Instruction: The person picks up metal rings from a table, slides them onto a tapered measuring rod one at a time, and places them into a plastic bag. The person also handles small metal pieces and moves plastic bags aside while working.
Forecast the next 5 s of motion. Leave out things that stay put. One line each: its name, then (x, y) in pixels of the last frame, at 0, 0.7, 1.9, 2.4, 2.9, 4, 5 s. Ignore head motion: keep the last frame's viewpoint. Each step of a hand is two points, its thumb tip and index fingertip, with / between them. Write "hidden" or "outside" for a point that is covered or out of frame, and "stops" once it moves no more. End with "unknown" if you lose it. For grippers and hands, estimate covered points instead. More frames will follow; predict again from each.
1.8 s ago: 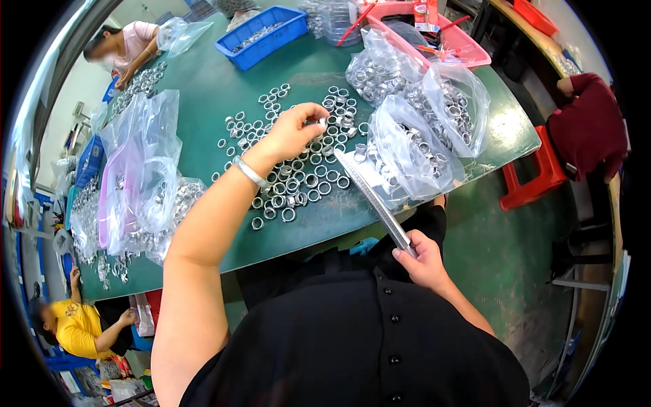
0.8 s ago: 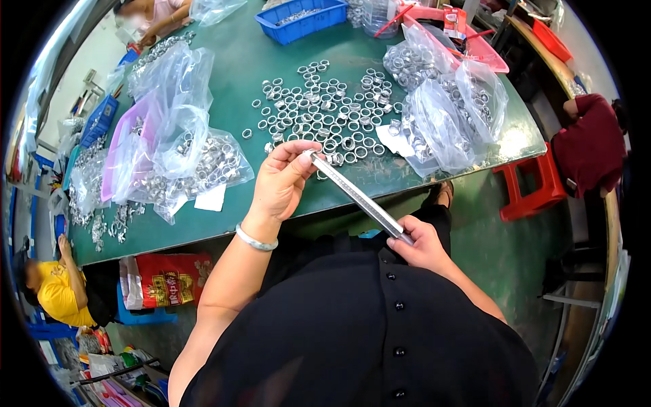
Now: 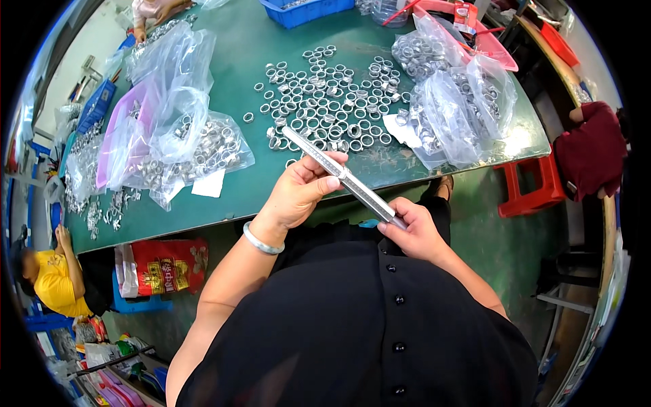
tapered metal measuring rod: (346, 177) (345, 182) (365, 174) (372, 170) (376, 166) (379, 161) (283, 168)
silver metal ring: (343, 174) (346, 184) (275, 139) hidden hidden hidden hidden
silver metal ring: hidden hidden hidden hidden hidden (299, 81) (280, 185)
left hand: (335, 180)/(343, 158) (339, 192)/(344, 172) (272, 141)/(273, 128) (314, 131)/(316, 120) (270, 112)/(271, 106) (287, 74)/(297, 84) (277, 198)/(282, 172)
right hand: (382, 227)/(386, 220) (381, 229)/(385, 223) (392, 224)/(396, 220) (396, 223)/(402, 219) (398, 220)/(404, 216) (401, 218)/(406, 214) (337, 216)/(341, 209)

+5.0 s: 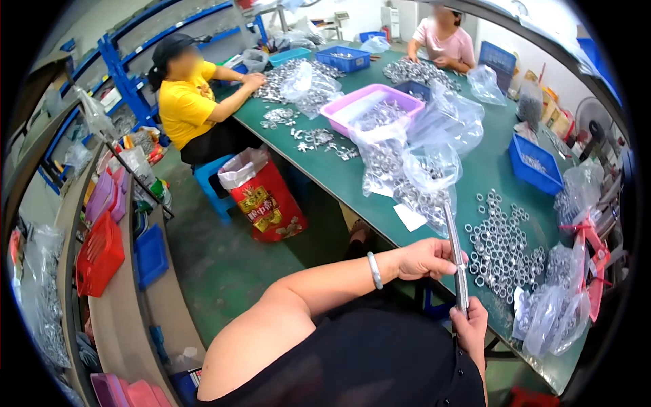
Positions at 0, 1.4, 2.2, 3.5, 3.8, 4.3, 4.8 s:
tapered metal measuring rod: (458, 258) (459, 262) (449, 265) (473, 300) (494, 316) (495, 348) (503, 333)
silver metal ring: (460, 267) (461, 270) (449, 276) (490, 297) (517, 314) hidden hidden
left hand: (453, 272)/(466, 261) (456, 275)/(461, 265) (448, 281)/(453, 273) (489, 305)/(495, 297) (517, 313)/(520, 307) (583, 258)/(585, 242) (556, 261)/(560, 262)
right hand: (452, 313)/(458, 312) (450, 312)/(455, 311) (442, 315)/(447, 313) (456, 339)/(460, 347) (471, 354)/(472, 361) (472, 376)/(468, 384) (476, 368)/(474, 375)

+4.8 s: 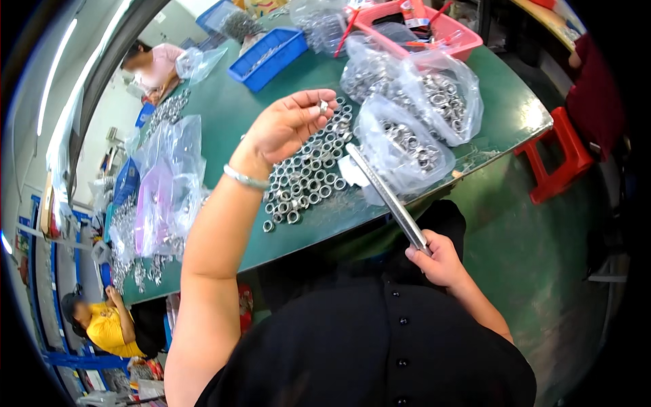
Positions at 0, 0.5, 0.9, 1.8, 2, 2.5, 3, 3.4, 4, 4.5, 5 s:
tapered metal measuring rod: (390, 198) (334, 219) (317, 227) (303, 223) (304, 224) (309, 221) (334, 214) (376, 225) (402, 223) (403, 225) (382, 215)
silver metal ring: (322, 107) (267, 187) (282, 218) (291, 226) (291, 231) (298, 231) (275, 167) (434, 70) hidden hidden hidden
left hand: (316, 107)/(331, 94) (258, 192)/(269, 154) (274, 217)/(277, 192) (286, 231)/(286, 208) (287, 237)/(284, 210) (292, 237)/(289, 208) (272, 171)/(270, 149) (422, 77)/(427, 62) (415, 86)/(418, 80) (323, 134)/(324, 128) (341, 189)/(338, 177)
right hand: (408, 253)/(418, 256) (369, 272)/(380, 272) (349, 270)/(358, 269) (335, 264)/(343, 264) (335, 266)/(343, 265) (340, 268)/(346, 265) (366, 267)/(374, 266) (401, 273)/(407, 273) (420, 273)/(430, 275) (413, 272)/(421, 274) (395, 268)/(401, 269)

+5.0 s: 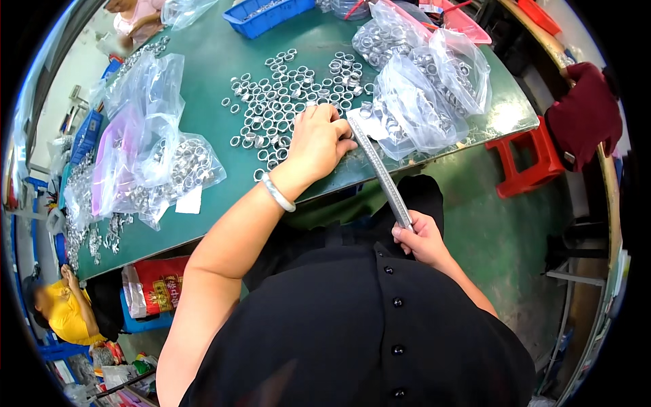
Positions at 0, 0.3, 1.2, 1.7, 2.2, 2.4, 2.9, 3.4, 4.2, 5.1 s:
tapered metal measuring rod: (384, 175) (382, 180) (359, 188) (348, 181) (350, 180) (350, 183) (383, 168) (371, 173) (351, 177) (365, 191)
silver metal ring: hidden (328, 120) (320, 149) (331, 166) (331, 166) (316, 151) hidden hidden hidden hidden
silver metal ring: hidden hidden hidden hidden hidden hidden (337, 129) (345, 136) (340, 169) hidden
left hand: (348, 142)/(347, 129) (324, 124)/(326, 121) (318, 156)/(310, 116) (329, 177)/(325, 127) (330, 173)/(327, 130) (314, 152)/(311, 121) (340, 136)/(336, 121) (343, 140)/(351, 127) (343, 177)/(352, 163) (417, 75)/(417, 59)
right hand: (394, 230)/(400, 232) (393, 237)/(400, 238) (384, 240)/(395, 242) (377, 234)/(386, 235) (377, 234)/(388, 236) (378, 234)/(387, 235) (397, 224)/(405, 226) (391, 227)/(400, 229) (378, 230)/(387, 231) (388, 241)/(396, 243)

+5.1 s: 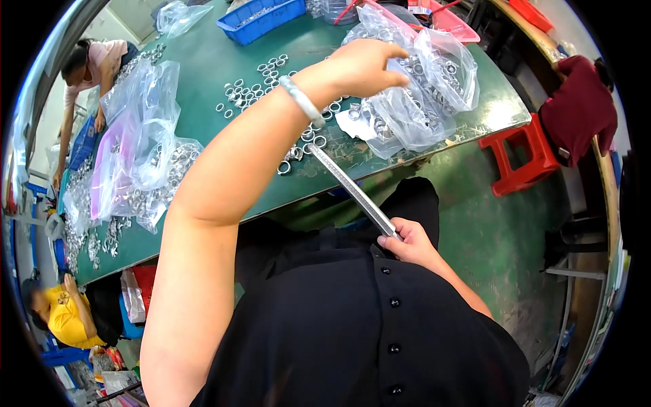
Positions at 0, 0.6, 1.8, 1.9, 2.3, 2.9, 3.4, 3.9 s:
tapered metal measuring rod: (356, 191) (368, 177) (343, 178) (344, 178) (342, 180) (361, 183) (366, 186) (372, 179)
silver metal ring: hidden hidden (331, 170) (331, 170) (328, 172) (311, 87) hidden hidden
left hand: (402, 76)/(403, 60) (321, 128)/(312, 122) (327, 179)/(334, 160) (327, 180)/(334, 162) (327, 182)/(333, 164) (310, 91)/(314, 85) (380, 68)/(377, 60) (342, 112)/(332, 106)
right hand: (381, 240)/(388, 242) (385, 228)/(396, 232) (372, 230)/(380, 231) (372, 230)/(379, 231) (371, 231)/(379, 232) (381, 234)/(389, 237) (386, 237)/(395, 240) (389, 230)/(398, 233)

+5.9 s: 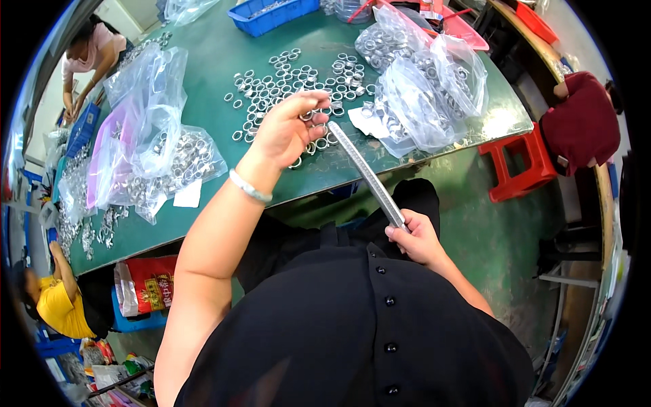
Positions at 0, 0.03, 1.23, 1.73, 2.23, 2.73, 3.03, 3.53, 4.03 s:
tapered metal measuring rod: (369, 176) (370, 175) (378, 170) (365, 179) (349, 181) (341, 180) (330, 181) (339, 171) (341, 177)
silver metal ring: hidden hidden (348, 116) (335, 142) (334, 168) (322, 166) (259, 141) hidden hidden
left hand: (310, 96)/(322, 94) (318, 94)/(328, 93) (342, 119)/(352, 114) (331, 146)/(342, 129) (329, 174)/(338, 158) (317, 172)/(326, 159) (251, 144)/(257, 134) (156, 123)/(154, 118) (266, 178)/(260, 160)
right hand: (386, 230)/(394, 233) (387, 229)/(396, 232) (394, 225)/(401, 228) (387, 233)/(394, 234) (376, 233)/(385, 235) (368, 232)/(377, 233) (367, 235)/(377, 233) (365, 226)/(375, 227) (368, 228)/(376, 229)

